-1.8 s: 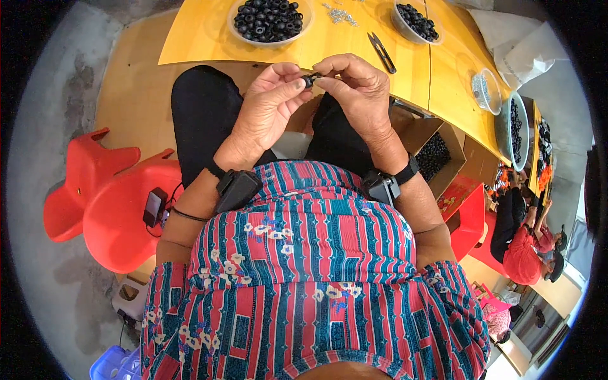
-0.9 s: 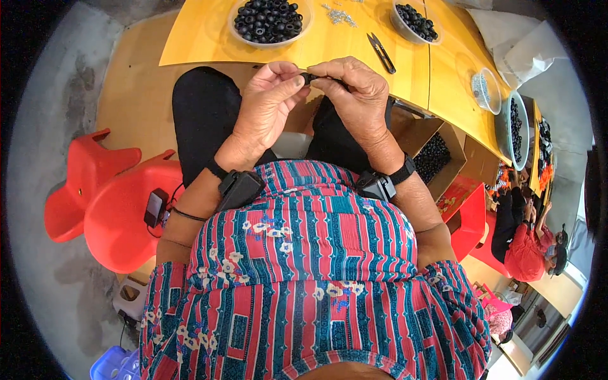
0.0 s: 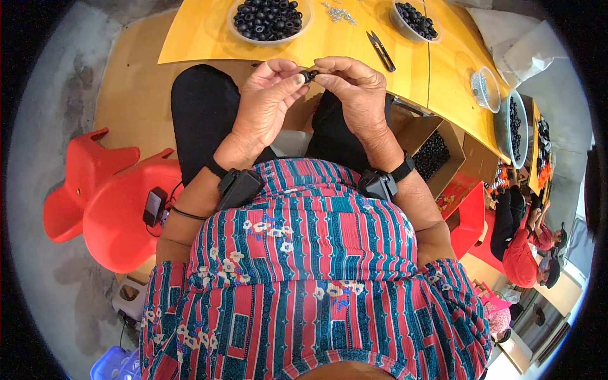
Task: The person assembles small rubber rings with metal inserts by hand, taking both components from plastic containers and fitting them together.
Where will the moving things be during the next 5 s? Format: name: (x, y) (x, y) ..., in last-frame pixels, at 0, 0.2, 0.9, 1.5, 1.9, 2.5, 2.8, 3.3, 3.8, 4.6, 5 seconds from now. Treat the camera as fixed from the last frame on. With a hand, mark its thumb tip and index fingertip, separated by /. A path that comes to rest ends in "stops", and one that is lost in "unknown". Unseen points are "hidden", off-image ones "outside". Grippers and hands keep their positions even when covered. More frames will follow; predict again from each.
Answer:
small black ring with insert: (308, 76) (307, 75) (311, 76) (311, 67) stops
left hand: (295, 77)/(292, 67) (295, 77)/(291, 67) (301, 77)/(300, 65) (299, 68)/(297, 57) (299, 65)/(298, 56) (301, 68)/(298, 57) (302, 70)/(300, 58) (301, 66)/(299, 55) (298, 65)/(296, 56) (301, 64)/(296, 55) (305, 66)/(301, 56)
right hand: (319, 80)/(318, 64) (319, 82)/(318, 62) (323, 79)/(316, 58) (323, 69)/(315, 62) (321, 69)/(318, 62) (321, 67)/(315, 61) (324, 65)/(318, 59) (323, 63)/(315, 57) (321, 62)/(313, 57) (321, 63)/(315, 58) (325, 59)/(312, 49)

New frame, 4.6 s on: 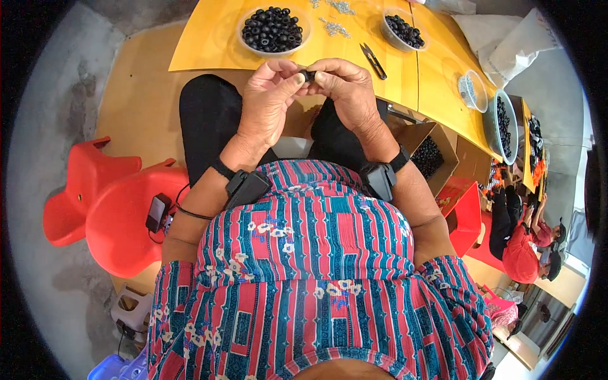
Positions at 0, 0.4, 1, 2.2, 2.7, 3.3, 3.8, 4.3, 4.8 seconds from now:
right hand: (316, 76)/(311, 71) (320, 72)/(308, 63) (317, 74)/(309, 70) (320, 79)/(317, 74) (321, 75)/(314, 73) (320, 76)/(316, 70) (320, 79)/(311, 74) (319, 73)/(310, 67) (318, 73)/(302, 61)

